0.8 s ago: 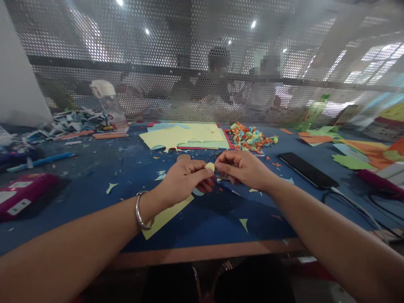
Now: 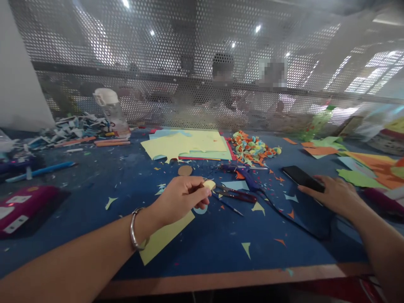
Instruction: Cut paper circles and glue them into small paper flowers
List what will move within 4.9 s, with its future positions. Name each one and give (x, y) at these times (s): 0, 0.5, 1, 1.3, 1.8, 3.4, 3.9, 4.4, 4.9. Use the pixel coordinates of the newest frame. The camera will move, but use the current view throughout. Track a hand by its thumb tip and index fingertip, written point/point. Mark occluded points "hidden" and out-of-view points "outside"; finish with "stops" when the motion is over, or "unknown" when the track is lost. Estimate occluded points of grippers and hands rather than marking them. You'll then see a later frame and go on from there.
small yellow paper circle: (210, 184) (208, 183) (211, 184) (227, 214) (226, 216) (221, 217) (220, 213) (213, 192) (214, 194)
black smartphone: (307, 182) (312, 188) (314, 189) (314, 191) (314, 191) (314, 191) (318, 197) (312, 220) (248, 248)
white charging cable: (365, 239) (365, 239) (365, 239) (365, 239) (365, 239) hidden (390, 261) hidden hidden
left hand: (212, 191)/(204, 201) (209, 189)/(205, 199) (212, 191)/(207, 203) (227, 219)/(217, 232) (224, 220)/(219, 227) (217, 218)/(211, 225) (217, 215)/(211, 221) (212, 193)/(207, 202) (213, 195)/(208, 203)
right hand: (300, 185)/(313, 180) (307, 191)/(318, 190) (302, 194)/(313, 187) (235, 222)/(233, 218) (229, 222)/(234, 234) unknown

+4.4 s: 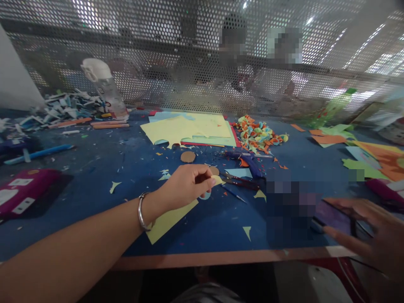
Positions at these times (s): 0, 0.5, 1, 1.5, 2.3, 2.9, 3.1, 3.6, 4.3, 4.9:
black smartphone: (319, 212) (253, 237) (270, 224) (265, 223) stops
white charging cable: hidden hidden hidden outside (308, 295) stops
right hand: (332, 227)/(339, 208) (271, 262)/(273, 229) (272, 243)/(286, 226) (272, 246)/(266, 223) (281, 237)/(269, 220) (276, 242)/(266, 221) (282, 243)/(271, 225) (275, 237)/(265, 217) (287, 248)/(275, 231) (288, 245)/(284, 222)

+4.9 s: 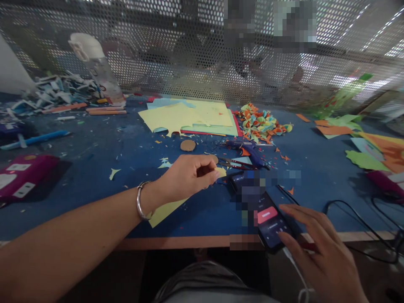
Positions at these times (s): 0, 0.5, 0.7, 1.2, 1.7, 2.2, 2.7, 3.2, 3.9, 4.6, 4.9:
white charging cable: (300, 274) (304, 289) (302, 292) (303, 294) (302, 294) (302, 295) (302, 294) (302, 280) (300, 276) stops
right hand: (284, 231)/(282, 209) (281, 235)/(282, 212) (280, 237)/(281, 213) (277, 238)/(281, 211) (277, 240)/(276, 216) (275, 238)/(279, 211) (274, 238)/(280, 209) (273, 224)/(275, 199) (271, 212)/(268, 193) (265, 208)/(262, 195) (266, 209)/(264, 195)

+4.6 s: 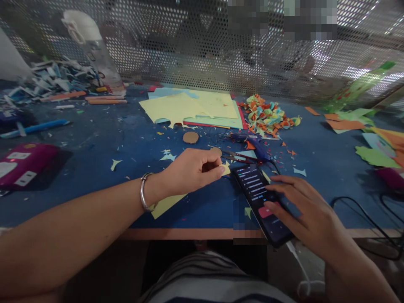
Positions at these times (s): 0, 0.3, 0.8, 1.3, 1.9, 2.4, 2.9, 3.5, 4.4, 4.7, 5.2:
right hand: (270, 203)/(267, 189) (270, 203)/(268, 190) (264, 198)/(261, 183) (270, 201)/(265, 183) (270, 205)/(266, 188) (275, 206)/(270, 188) (279, 215)/(275, 198) (286, 222)/(285, 203) (280, 226)/(283, 205) stops

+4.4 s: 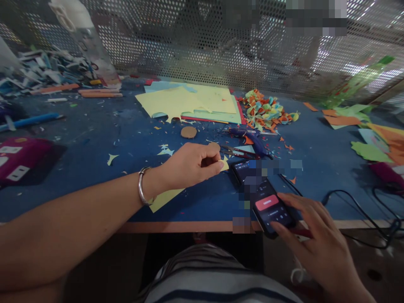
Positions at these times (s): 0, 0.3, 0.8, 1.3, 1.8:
right hand: (276, 218)/(280, 198) (275, 218)/(278, 198) (275, 219)/(279, 199) (262, 225)/(279, 194) unknown

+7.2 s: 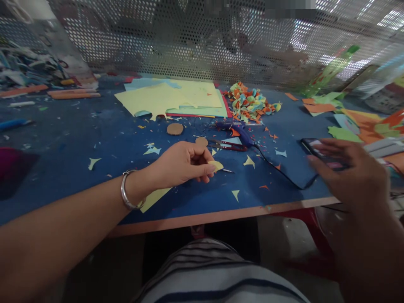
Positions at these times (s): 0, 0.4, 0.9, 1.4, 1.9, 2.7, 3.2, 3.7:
small yellow paper circle: (218, 166) (213, 163) (209, 151) (208, 148) (209, 158) (210, 161) hidden hidden
small light blue paper circle: hidden hidden hidden (192, 167) (194, 163) (196, 166) (208, 160) (210, 160)
left hand: (219, 168)/(213, 171) (218, 168)/(214, 170) (214, 154)/(206, 159) (213, 149)/(209, 156) (198, 169)/(195, 158) (197, 168)/(199, 158) (213, 158)/(209, 151) (218, 169)/(216, 164)
right hand: (309, 157)/(321, 142) (217, 165)/(216, 166) (214, 149)/(221, 155) (215, 150)/(215, 154) (215, 158)/(219, 162) (216, 172)/(217, 172) (217, 163)/(212, 157) (218, 161)/(218, 162)

